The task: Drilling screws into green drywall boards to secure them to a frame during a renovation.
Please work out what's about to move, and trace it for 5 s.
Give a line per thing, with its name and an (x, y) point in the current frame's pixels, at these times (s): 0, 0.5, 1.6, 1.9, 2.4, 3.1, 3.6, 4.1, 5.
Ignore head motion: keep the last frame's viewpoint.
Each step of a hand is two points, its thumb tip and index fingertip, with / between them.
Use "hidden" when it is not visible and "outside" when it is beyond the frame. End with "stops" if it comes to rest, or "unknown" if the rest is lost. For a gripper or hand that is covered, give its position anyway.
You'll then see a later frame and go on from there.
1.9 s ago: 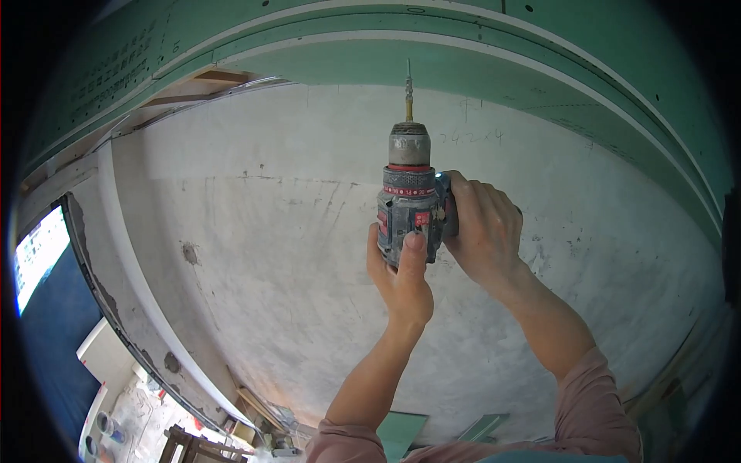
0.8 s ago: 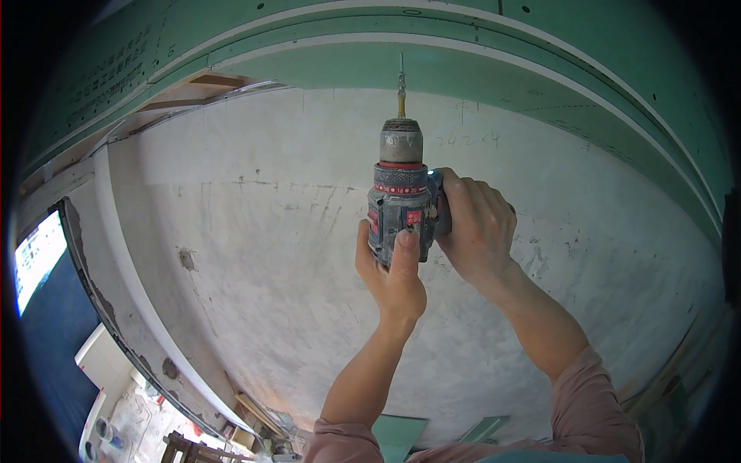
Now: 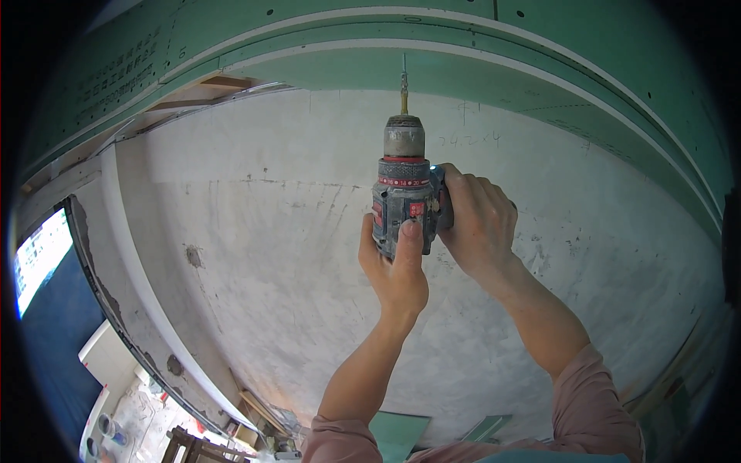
gray and red cordless drill: (405, 191) (403, 187) (397, 169) (391, 185) (465, 341) (503, 396) (504, 387) (512, 375) (528, 251)
drywall screw: (404, 63) (403, 61) hidden hidden hidden hidden hidden (468, 345) (534, 132)
left hand: (409, 218)/(403, 210) (405, 213)/(395, 198) (384, 191)/(397, 197) (345, 246)/(384, 238) (399, 378)/(403, 373) (465, 360)/(469, 363) (458, 357)/(457, 357) (463, 338)/(462, 338) (529, 287)/(516, 256)
right hand: (447, 205)/(445, 170) (444, 202)/(448, 175) (452, 193)/(451, 159) (451, 208)/(449, 164) (463, 373)/(459, 342) (497, 423)/(495, 414) (496, 414)/(488, 400) (501, 403)/(494, 385) (546, 248)/(562, 225)

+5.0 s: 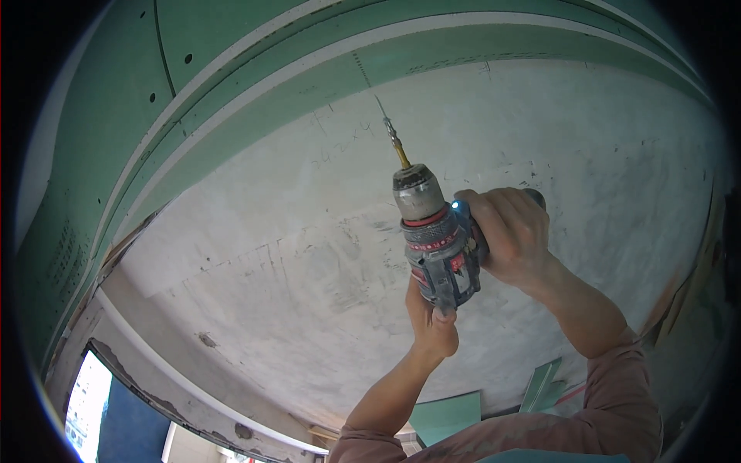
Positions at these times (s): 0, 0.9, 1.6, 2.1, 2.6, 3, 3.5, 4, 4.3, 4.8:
gray and red cordless drill: (438, 248) (424, 227) (413, 204) (419, 227) (489, 367) (515, 370) (523, 371) (533, 356) (557, 261) (570, 195)
drywall screw: (381, 108) (358, 72) hidden hidden hidden hidden hidden hidden hidden hidden
drywall screw: hidden hidden hidden hidden hidden (467, 347) (480, 345) (494, 304) (522, 139) (533, 54)
left hand: (436, 302)/(437, 250) (431, 280)/(418, 218) (395, 254)/(411, 200) (392, 278)/(412, 254) (428, 353)/(426, 345) (461, 344)/(456, 337) (474, 336)/(472, 330) (492, 299)/(493, 295) (528, 287)/(529, 262) (576, 234)/(557, 195)
right hand: (468, 228)/(468, 199) (462, 200)/(462, 177) (466, 181)/(458, 159) (479, 200)/(471, 172) (489, 396)/(485, 375) (511, 401)/(510, 390) (521, 398)/(518, 385) (543, 369)/(540, 344) (584, 243)/(592, 221) (584, 183)/(594, 160)

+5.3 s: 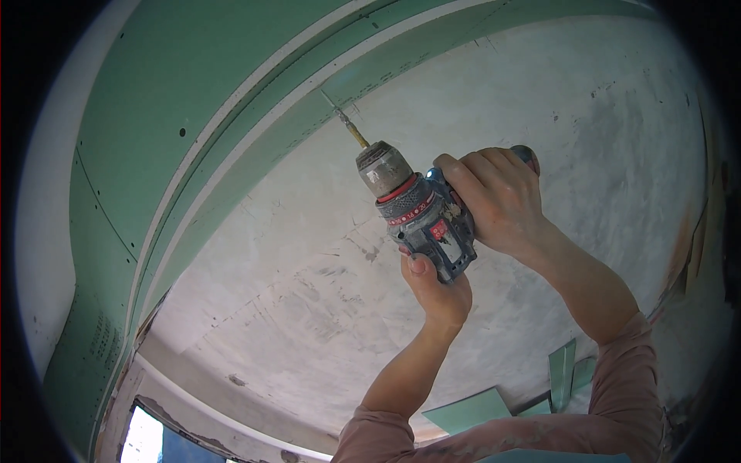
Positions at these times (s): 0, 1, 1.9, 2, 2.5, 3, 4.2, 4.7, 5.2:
gray and red cordless drill: (421, 218) (402, 208) (481, 307) (501, 336) (502, 380) (481, 385) (277, 278) (273, 272) (266, 268)
drywall screw: hidden hidden hidden hidden (461, 367) (441, 367) (221, 214) (220, 212) (214, 211)
left hand: (409, 264)/(419, 210) (379, 246)/(410, 195) (449, 326)/(456, 316) (458, 346)/(462, 339) (453, 366)/(458, 368) (433, 361)/(438, 364) (266, 306)/(281, 276) (265, 296)/(282, 273) (259, 292)/(273, 273)
right hand: (457, 191)/(448, 165) (457, 179)/(453, 164) (494, 317)/(494, 292) (498, 357)/(498, 337) (498, 408)/(495, 397) (484, 402)/(480, 389) (322, 266)/(287, 251) (315, 257)/(292, 251) (300, 251)/(286, 249)

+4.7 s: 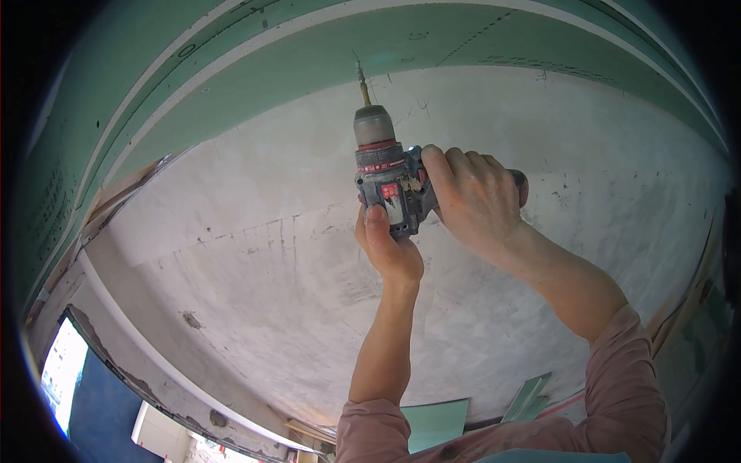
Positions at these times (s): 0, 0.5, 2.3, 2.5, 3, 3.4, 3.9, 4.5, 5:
gray and red cordless drill: (386, 181) (386, 169) (428, 236) (497, 338) (540, 385) (536, 393) (523, 399) (571, 379) (603, 359)
drywall screw: hidden hidden hidden hidden (497, 363) (488, 384) hidden hidden (567, 357)
left hand: (367, 207)/(391, 188) (362, 198)/(386, 181) (382, 265)/(401, 259) (433, 359)/(436, 348) (492, 357)/(494, 358) (485, 372)/(487, 374) (474, 375)/(479, 381) (533, 368)/(541, 372) (562, 350)/(567, 357)
right hand: (451, 186)/(440, 163) (448, 170)/(442, 157) (467, 236)/(462, 208) (498, 353)/(497, 329) (530, 406)/(522, 396) (532, 411)/(520, 405) (515, 420)/(504, 413) (574, 394)/(566, 393) (602, 375)/(595, 375)

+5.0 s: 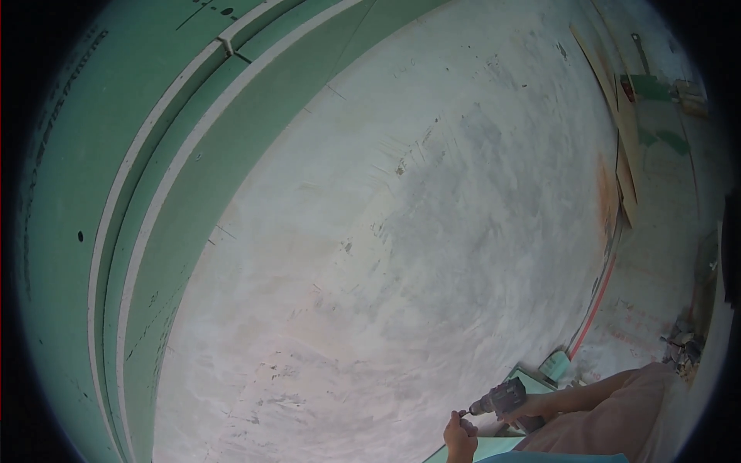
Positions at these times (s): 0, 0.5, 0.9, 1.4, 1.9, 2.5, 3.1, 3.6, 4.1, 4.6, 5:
gray and red cordless drill: (504, 398) (514, 389) (546, 336) (569, 296) (560, 218) (497, 107) (445, 91) (441, 87) (437, 83) (431, 73) (429, 74)
drywall screw: (463, 412) (470, 400) (498, 368) (531, 319) (499, 213) (430, 74) (387, 47) (386, 43) (383, 42) (385, 36) hidden
left hand: (451, 411)/(464, 412) (461, 399)/(471, 401) (501, 367)/(513, 367) (522, 321)/(532, 321) (530, 278)/(545, 278) (524, 111)/(511, 118) (455, 92)/(458, 94) (450, 87)/(453, 91) (447, 79)/(453, 87) (438, 73)/(449, 79) (436, 77)/(448, 82)
right hand: (503, 422)/(500, 420) (513, 415)/(506, 414) (557, 358)/(546, 359) (580, 318)/(568, 321) (564, 246)/(555, 239) (502, 96)/(489, 81) (461, 79)/(452, 68) (458, 76)/(448, 64) (455, 75)/(449, 66) (449, 65)/(448, 56) (450, 65)/(446, 57)

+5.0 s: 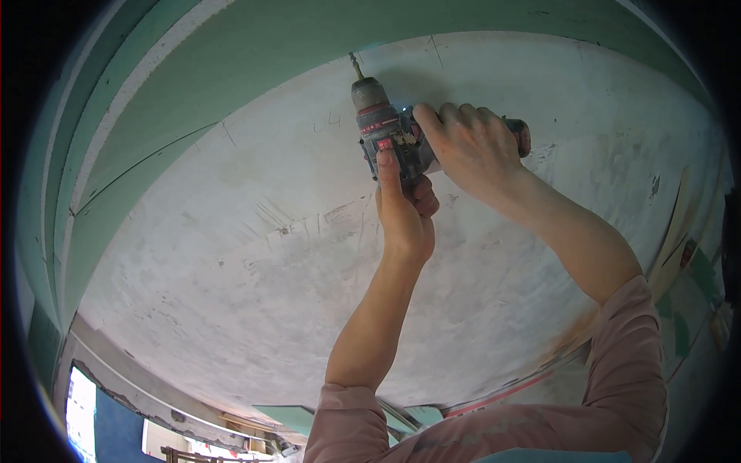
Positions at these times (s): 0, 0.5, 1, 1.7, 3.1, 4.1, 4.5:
gray and red cordless drill: (386, 137) (439, 239) (483, 362) (551, 290) (514, 119) (528, 147) (546, 306)
drywall screw: hidden hidden hidden (512, 224) (489, 33) hidden hidden
left hand: (374, 153)/(410, 158) (410, 311)/(412, 302) (437, 330)/(438, 324) (502, 255)/(505, 254) (519, 124)/(522, 131) (493, 186)/(511, 189) (493, 305)/(481, 294)
right hand: (444, 131)/(438, 119) (476, 250)/(474, 222) (489, 394)/(485, 376) (568, 284)/(565, 262) (541, 123)/(542, 111) (559, 154)/(561, 132) (546, 337)/(543, 316)

